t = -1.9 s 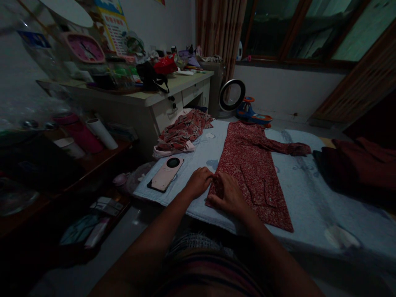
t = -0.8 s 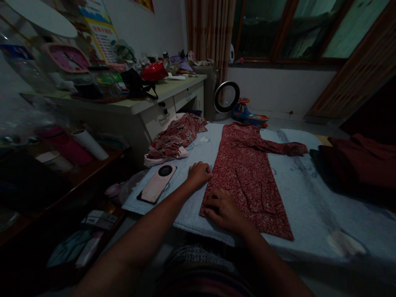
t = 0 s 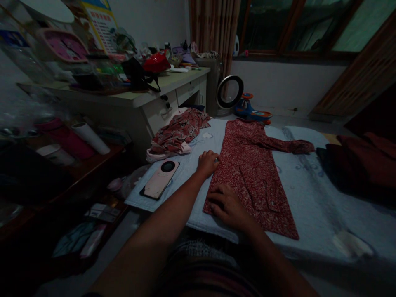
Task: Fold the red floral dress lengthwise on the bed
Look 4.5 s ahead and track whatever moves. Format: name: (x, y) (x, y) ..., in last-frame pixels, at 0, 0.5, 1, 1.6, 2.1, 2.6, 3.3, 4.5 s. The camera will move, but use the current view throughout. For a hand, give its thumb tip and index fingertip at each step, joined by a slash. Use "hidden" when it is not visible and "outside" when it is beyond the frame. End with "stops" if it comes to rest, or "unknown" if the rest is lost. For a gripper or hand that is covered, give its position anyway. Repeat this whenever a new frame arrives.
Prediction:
right hand: (212, 205)/(207, 199) (212, 205)/(205, 195) (208, 212)/(203, 211) (212, 206)/(205, 206) (217, 183)/(210, 177) (216, 193)/(206, 189) (212, 215)/(203, 211) (208, 217)/(203, 205)

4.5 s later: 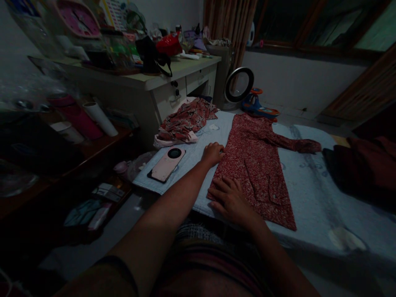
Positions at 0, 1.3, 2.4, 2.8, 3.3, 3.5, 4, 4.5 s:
right hand: (212, 203)/(207, 191) (218, 180)/(213, 172) (227, 178)/(219, 179) (229, 150)/(227, 152) (223, 155)/(226, 149) (223, 152)/(227, 148) (228, 146)/(226, 145) (228, 148)/(227, 140)

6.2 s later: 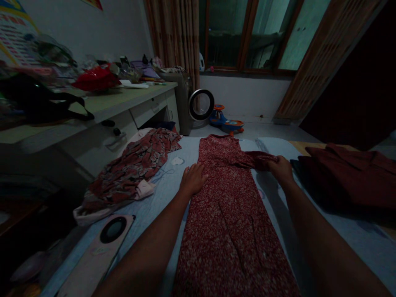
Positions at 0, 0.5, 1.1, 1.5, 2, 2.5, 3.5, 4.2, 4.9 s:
left hand: (207, 175)/(204, 166) (216, 159)/(218, 158) (220, 164)/(218, 159) (215, 169)/(215, 165) (214, 164)/(215, 165) (215, 163)/(218, 165) (221, 166)/(227, 164) stops
right hand: (268, 162)/(269, 162) (273, 163)/(267, 161) (271, 163)/(281, 154) (246, 169)/(239, 165) (243, 171)/(239, 161) (241, 172)/(239, 161) (255, 170)/(255, 162) (265, 169)/(263, 168) (275, 170)/(276, 162)

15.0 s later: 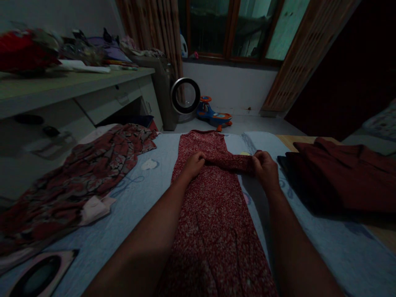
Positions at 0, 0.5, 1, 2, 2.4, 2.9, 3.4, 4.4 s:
left hand: (203, 161)/(206, 161) (203, 160)/(205, 160) (222, 166)/(226, 160) (227, 169)/(231, 167) (229, 180)/(232, 180) (235, 181)/(235, 183) (239, 184)/(242, 185) (243, 191)/(252, 188)
right hand: (253, 158)/(254, 160) (257, 164)/(255, 164) (253, 165)/(255, 165) (260, 165)/(260, 165) (256, 164)/(257, 171) (256, 170)/(258, 172) (261, 164)/(261, 160) (272, 162)/(279, 155)

